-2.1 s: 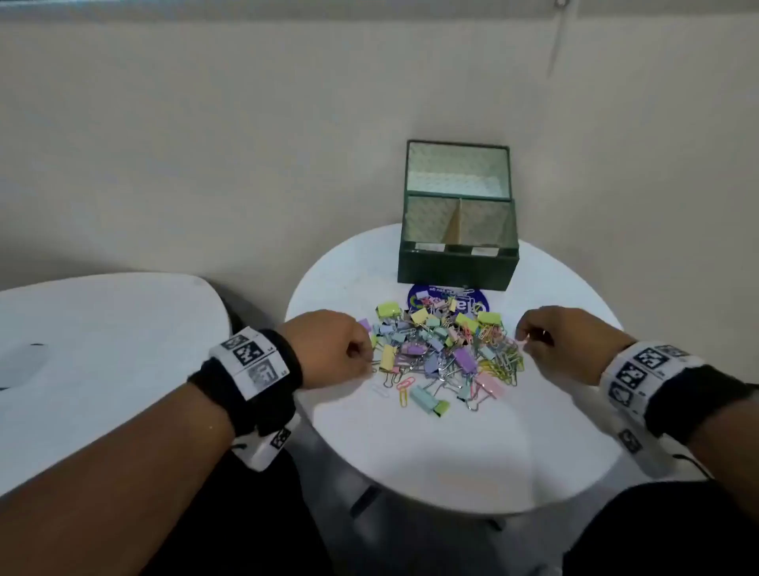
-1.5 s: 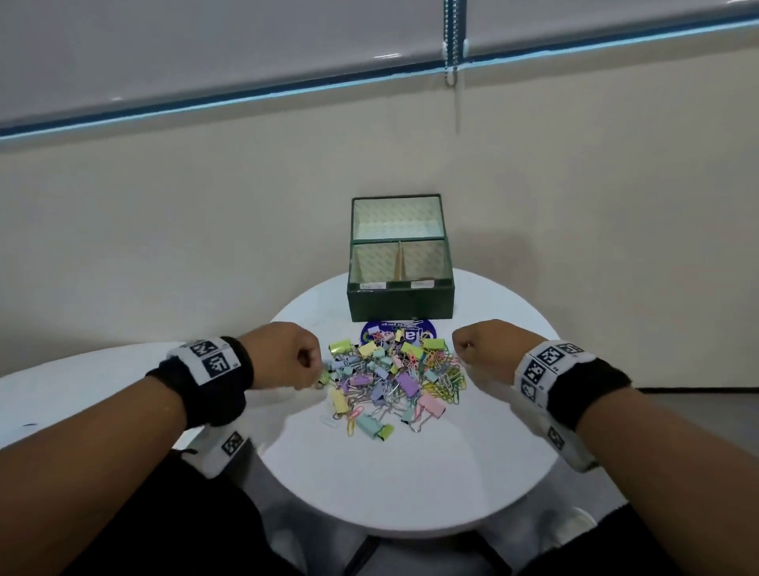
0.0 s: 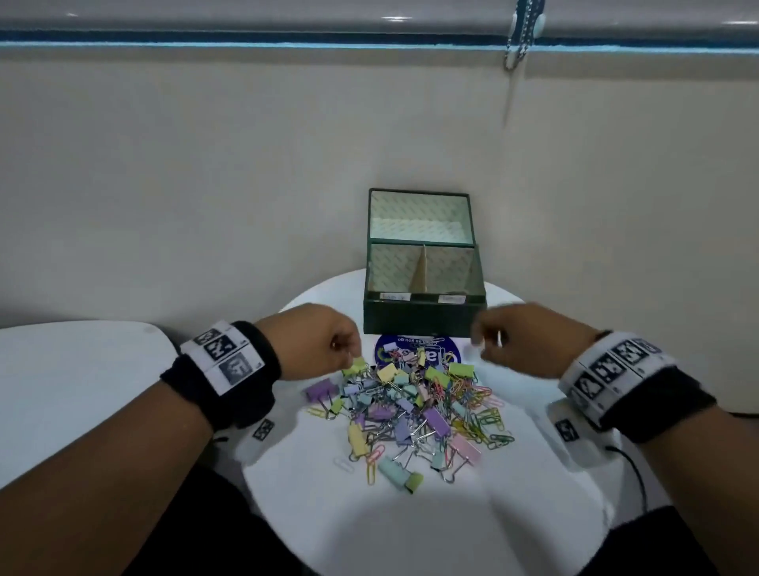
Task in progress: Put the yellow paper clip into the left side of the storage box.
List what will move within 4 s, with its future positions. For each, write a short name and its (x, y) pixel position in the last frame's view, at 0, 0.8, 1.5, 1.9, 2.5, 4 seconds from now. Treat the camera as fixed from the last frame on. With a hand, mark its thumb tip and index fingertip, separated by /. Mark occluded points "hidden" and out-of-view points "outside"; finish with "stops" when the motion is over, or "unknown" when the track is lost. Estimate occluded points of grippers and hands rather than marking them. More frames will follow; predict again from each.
pink paper clip: (499, 338) (519, 337) (538, 336) (533, 340) (524, 346) hidden
large pink binder clip: (465, 449) (465, 449) (465, 449) (465, 449) (465, 449) (481, 447)
yellow binder clip: (357, 439) (357, 439) (357, 439) (357, 439) (375, 459) (406, 443)
left hand: (350, 359)/(359, 358) (376, 352)/(390, 342) (327, 423)/(333, 405) (324, 407)/(346, 413) (358, 468)/(362, 458) (421, 429)/(429, 361)
right hand: (481, 348)/(476, 349) (441, 347)/(432, 351) (526, 316)/(539, 330) (486, 426)/(498, 417) (491, 369)/(502, 367) (460, 398)/(457, 370)

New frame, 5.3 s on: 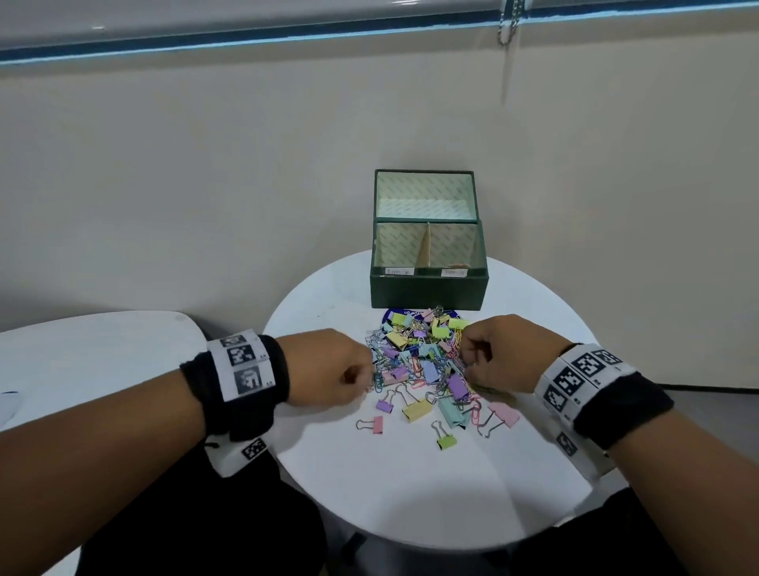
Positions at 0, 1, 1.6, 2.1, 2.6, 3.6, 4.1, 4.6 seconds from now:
left hand: (353, 386)/(355, 390) (386, 380)/(382, 387) (383, 392)/(375, 397) (375, 390)/(373, 385) (376, 351)/(378, 354) (439, 250)/(446, 225) (358, 373)/(371, 374) (361, 379)/(358, 384)
right hand: (480, 370)/(479, 371) (484, 333)/(474, 335) (496, 372)/(485, 377) (487, 355)/(490, 352) (483, 348)/(488, 346) (484, 256)/(483, 256) (524, 383)/(499, 382) (516, 374)/(515, 375)

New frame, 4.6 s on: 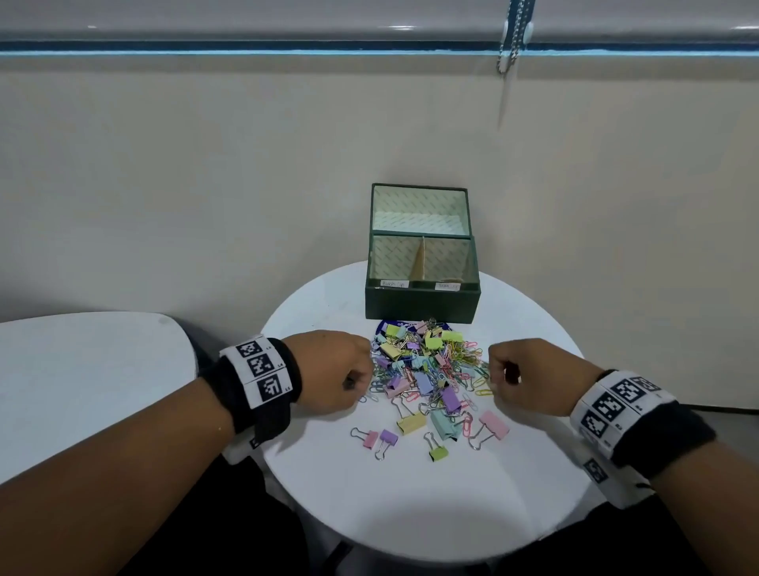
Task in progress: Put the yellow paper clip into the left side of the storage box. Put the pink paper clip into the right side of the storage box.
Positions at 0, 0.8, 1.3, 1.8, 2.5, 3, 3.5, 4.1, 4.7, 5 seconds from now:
left hand: (355, 389)/(351, 394) (361, 364)/(359, 368) (367, 376)/(347, 378) (390, 346)/(381, 350) (413, 255)/(422, 256) (378, 372)/(370, 379) (387, 393)/(384, 388) (385, 381)/(397, 386) (377, 333)/(395, 340) (373, 327)/(386, 336)
right hand: (505, 388)/(504, 389) (492, 377)/(499, 381) (488, 377)/(497, 387) (487, 396)/(483, 397) (477, 318)/(481, 320) (448, 273)/(439, 271) (443, 381)/(469, 386) (466, 393)/(449, 401) (470, 345)/(470, 339) (478, 355)/(476, 352)

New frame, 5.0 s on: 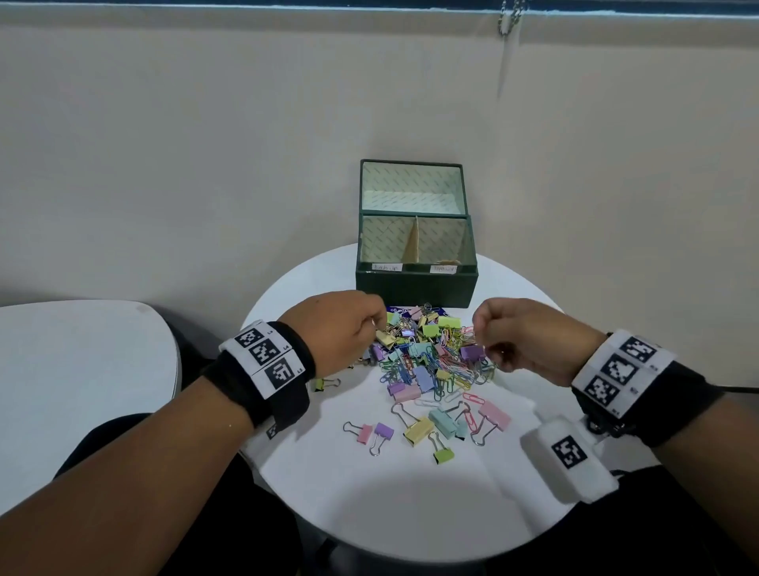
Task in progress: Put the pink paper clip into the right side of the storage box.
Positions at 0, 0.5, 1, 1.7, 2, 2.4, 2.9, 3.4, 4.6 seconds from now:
left hand: (366, 314)/(380, 322) (366, 314)/(380, 325) (412, 230)/(432, 241) (358, 318)/(360, 316) (377, 347)/(374, 325) (371, 327)/(377, 311) (386, 360)/(383, 359) (394, 281)/(390, 286) (402, 338)/(412, 318)
right hand: (479, 342)/(478, 338) (458, 236)/(443, 214) (507, 359)/(499, 349) (498, 307)/(496, 310) (493, 305)/(477, 312) (484, 292)/(493, 313) (486, 290)/(495, 311) (460, 231)/(439, 217) (450, 358)/(444, 344)

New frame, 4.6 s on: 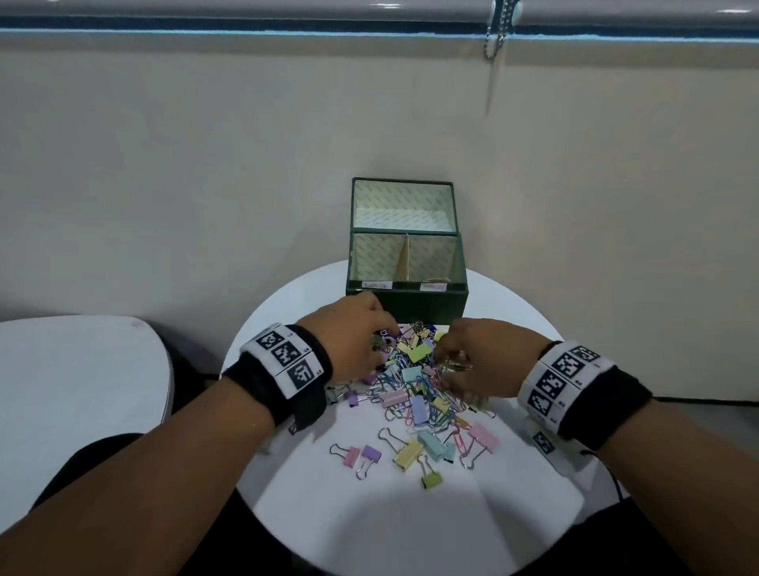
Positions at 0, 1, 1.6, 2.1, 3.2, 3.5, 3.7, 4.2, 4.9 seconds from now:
left hand: (391, 358)/(402, 337) (382, 401)/(389, 377) (379, 355)/(378, 354) (392, 308)/(393, 309) (394, 389)/(386, 383) (385, 350)/(383, 350) (399, 401)/(376, 390) (365, 376)/(384, 384) (409, 416)/(367, 398)
right hand: (439, 378)/(434, 363) (480, 307)/(467, 300) (452, 258)/(440, 255) (475, 385)/(500, 371) (493, 327)/(478, 326) (504, 344)/(503, 351) (504, 347)/(500, 341) (500, 363)/(499, 346) (500, 366)/(493, 345)

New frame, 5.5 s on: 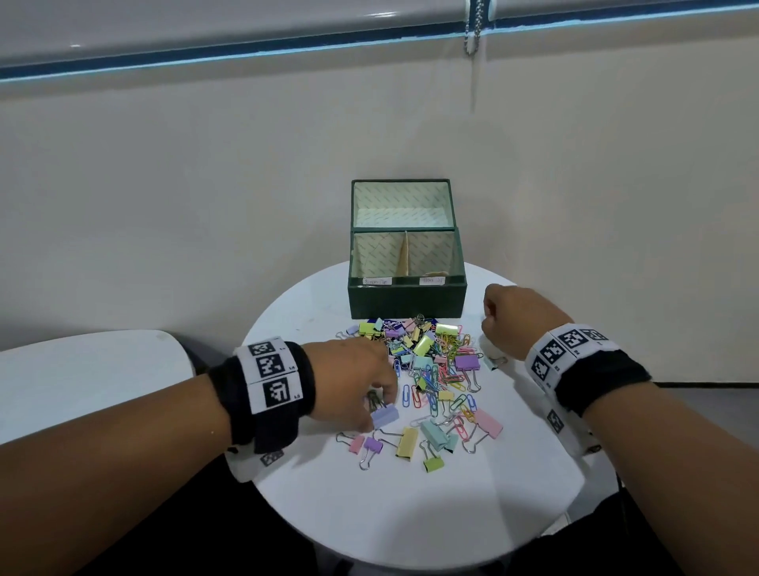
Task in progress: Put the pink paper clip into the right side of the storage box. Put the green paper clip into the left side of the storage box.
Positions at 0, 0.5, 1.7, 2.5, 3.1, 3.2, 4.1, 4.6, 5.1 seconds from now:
light blue binder clip: (384, 416) hidden hidden hidden (372, 381) (372, 381) (372, 381) hidden hidden
left hand: (378, 428)/(390, 402) (381, 404)/(389, 398) (377, 391)/(375, 387) (385, 395)/(376, 392) (400, 327)/(392, 334) (410, 277)/(402, 284) (374, 337)/(381, 340) (412, 409)/(414, 391) (408, 399)/(429, 390)
right hand: (493, 315)/(493, 316) (502, 339)/(495, 326) (477, 391)/(455, 384) (463, 404)/(456, 392) (483, 380)/(492, 372) (472, 343)/(485, 338) (435, 246)/(423, 251) (460, 408)/(457, 399) (463, 402)/(429, 405)

